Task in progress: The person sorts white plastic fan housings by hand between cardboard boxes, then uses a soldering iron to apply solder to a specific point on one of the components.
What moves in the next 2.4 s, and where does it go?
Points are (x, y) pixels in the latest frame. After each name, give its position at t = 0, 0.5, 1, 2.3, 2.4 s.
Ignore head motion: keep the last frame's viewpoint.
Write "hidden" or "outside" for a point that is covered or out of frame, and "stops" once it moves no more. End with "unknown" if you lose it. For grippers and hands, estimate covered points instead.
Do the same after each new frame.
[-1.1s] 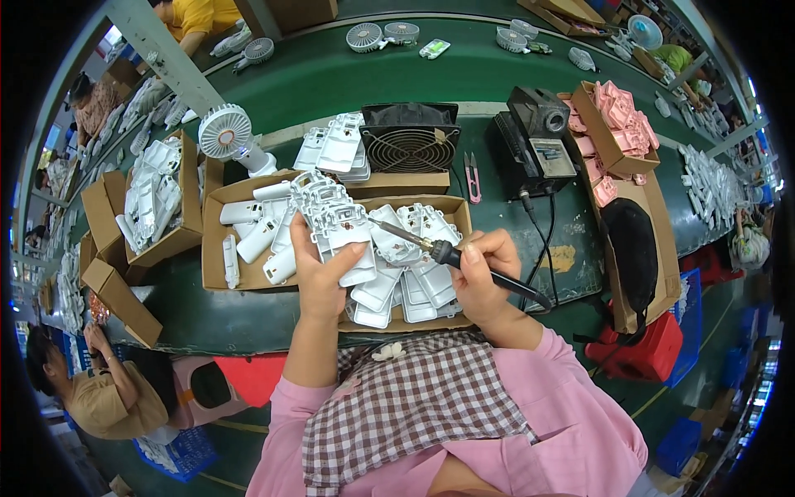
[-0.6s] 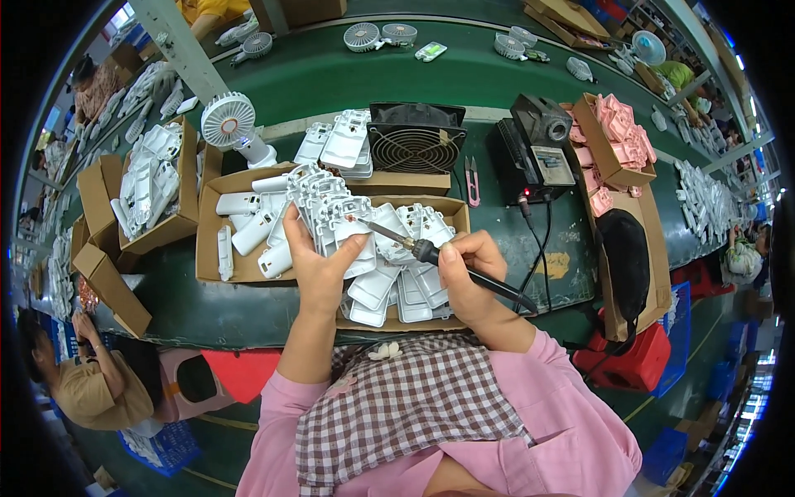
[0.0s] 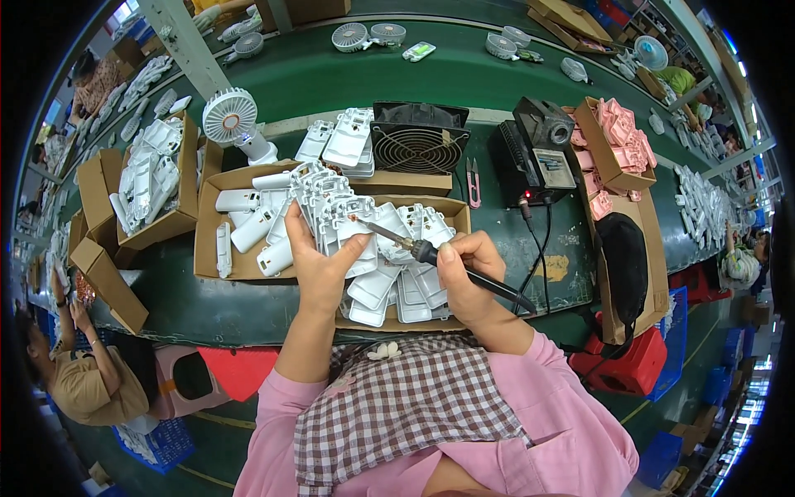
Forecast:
white plastic fan housing: (356, 246) (359, 247) hidden (400, 285) (400, 285)

